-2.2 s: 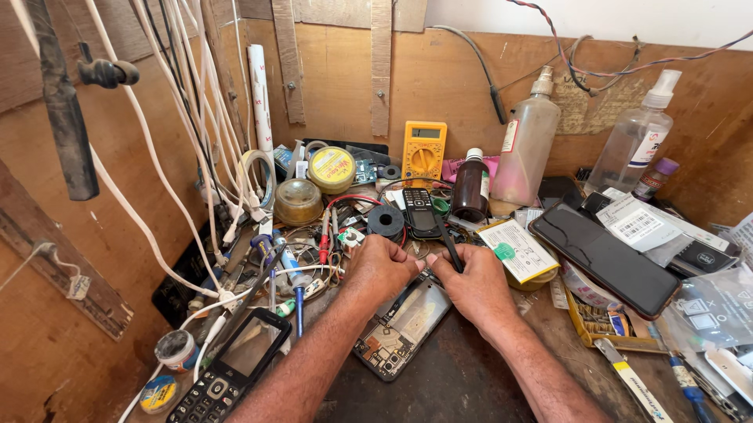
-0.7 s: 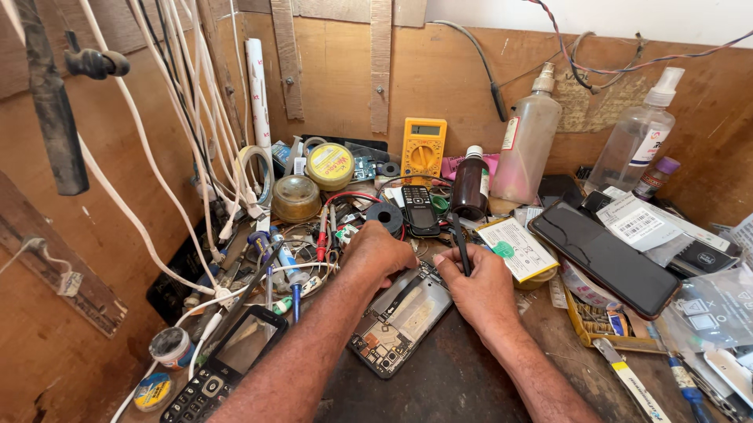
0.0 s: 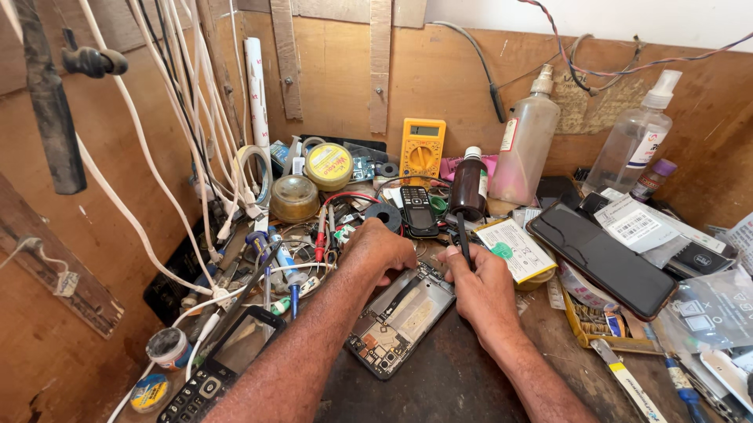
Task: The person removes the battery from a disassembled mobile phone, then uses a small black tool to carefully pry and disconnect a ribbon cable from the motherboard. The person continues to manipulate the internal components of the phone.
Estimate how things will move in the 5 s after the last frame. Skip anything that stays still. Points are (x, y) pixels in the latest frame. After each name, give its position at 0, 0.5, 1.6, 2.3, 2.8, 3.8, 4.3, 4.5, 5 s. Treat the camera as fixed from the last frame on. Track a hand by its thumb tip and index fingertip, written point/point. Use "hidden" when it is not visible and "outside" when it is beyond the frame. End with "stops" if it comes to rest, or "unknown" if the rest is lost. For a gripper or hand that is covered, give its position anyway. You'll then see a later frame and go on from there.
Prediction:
black tweezers: (464, 241) (473, 238) (479, 262) (477, 268) stops
right hand: (450, 248)/(442, 260) (464, 237)/(445, 253) (453, 262)/(453, 258) (449, 271)/(452, 264) stops

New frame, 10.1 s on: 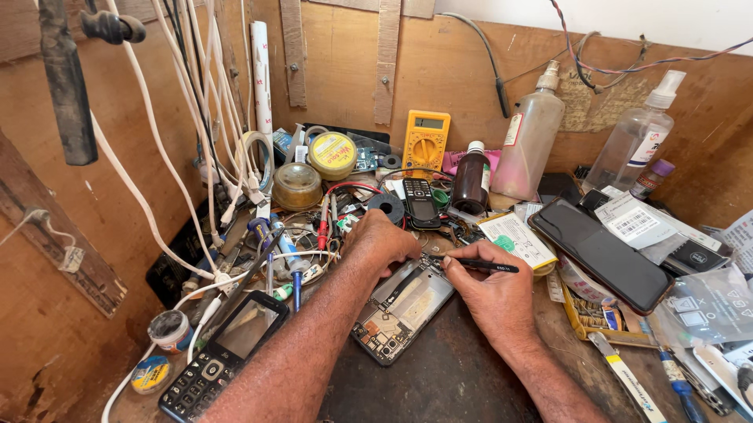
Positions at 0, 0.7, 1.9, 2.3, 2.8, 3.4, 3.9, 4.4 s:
right hand: (447, 262)/(448, 261) (446, 263)/(447, 260) (446, 263)/(447, 261) (456, 255)/(459, 250) (456, 257)/(461, 252) (455, 258)/(459, 254) stops

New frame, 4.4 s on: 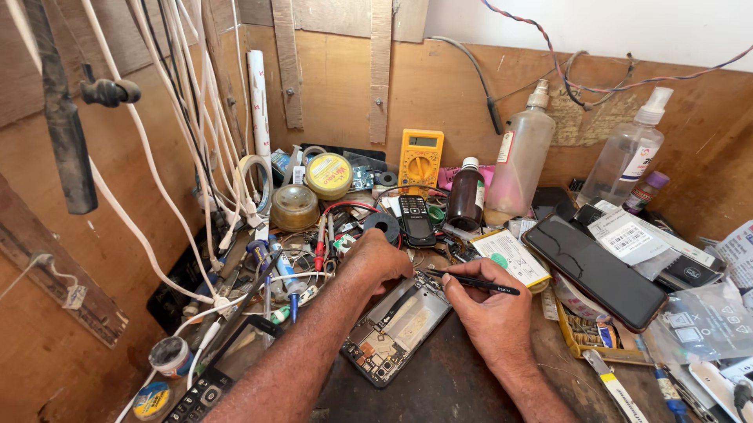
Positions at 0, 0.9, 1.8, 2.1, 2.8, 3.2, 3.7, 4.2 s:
black tweezers: (474, 281) (470, 283) (467, 284) (466, 284) (481, 271) (464, 246) (446, 253) (438, 250)
right hand: (446, 280)/(449, 273) (444, 281)/(445, 278) (443, 284)/(443, 278) (442, 282)/(442, 279) (456, 264)/(454, 266) (445, 249)/(439, 257) (417, 266)/(423, 268) (423, 262)/(427, 266)

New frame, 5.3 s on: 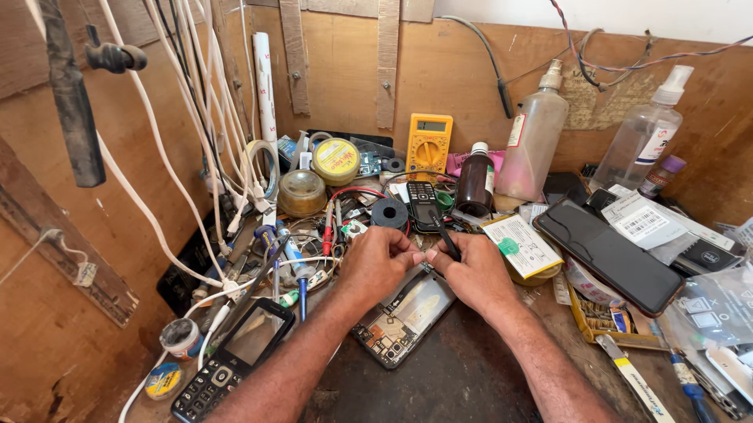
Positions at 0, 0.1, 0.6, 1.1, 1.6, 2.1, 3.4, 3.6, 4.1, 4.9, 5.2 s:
black tweezers: (446, 236) (446, 236) (456, 238) (464, 237) (464, 237) (465, 237) (461, 236) (460, 236) (455, 236) (453, 238) (465, 231)
right hand: (430, 255)/(435, 260) (430, 255)/(434, 260) (436, 251)/(442, 254) (443, 252)/(448, 254) (441, 252)/(447, 255) (441, 253)/(448, 256) (435, 250)/(439, 251) (436, 249)/(438, 250) (437, 247)/(442, 254) (433, 255)/(438, 259) (442, 240)/(443, 245)

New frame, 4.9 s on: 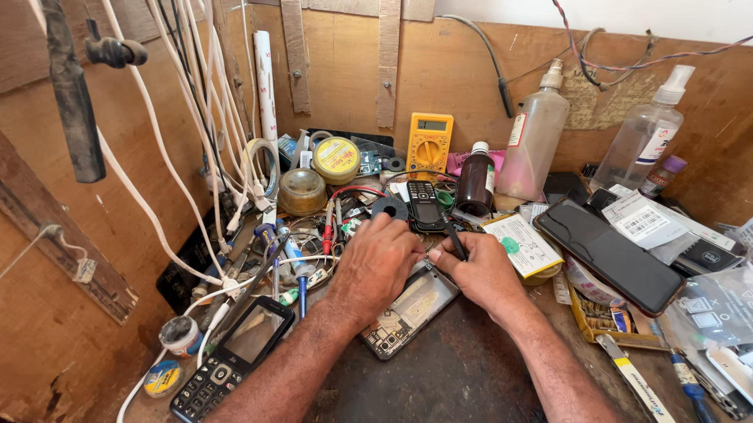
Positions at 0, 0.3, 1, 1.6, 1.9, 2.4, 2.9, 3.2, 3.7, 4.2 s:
black tweezers: (453, 237) (465, 231) (469, 236) (499, 236) (497, 243) (500, 259) (494, 241) (466, 255) (501, 258) (511, 250)
left hand: (417, 256)/(414, 253) (415, 252)/(409, 253) (419, 260)/(416, 261) (419, 252)/(414, 254) (414, 251)/(413, 255) (410, 255)/(412, 255) (410, 259)/(414, 256) (410, 256)/(413, 255) (402, 263)/(408, 260) (403, 266)/(410, 261)
right hand: (432, 254)/(437, 259) (441, 239)/(442, 244) (446, 246)/(449, 248) (496, 220)/(468, 241) (499, 219)/(470, 239) (532, 220)/(494, 246) (482, 254)/(472, 268) (459, 265)/(471, 280) (496, 244)/(480, 251) (525, 235)/(492, 246)

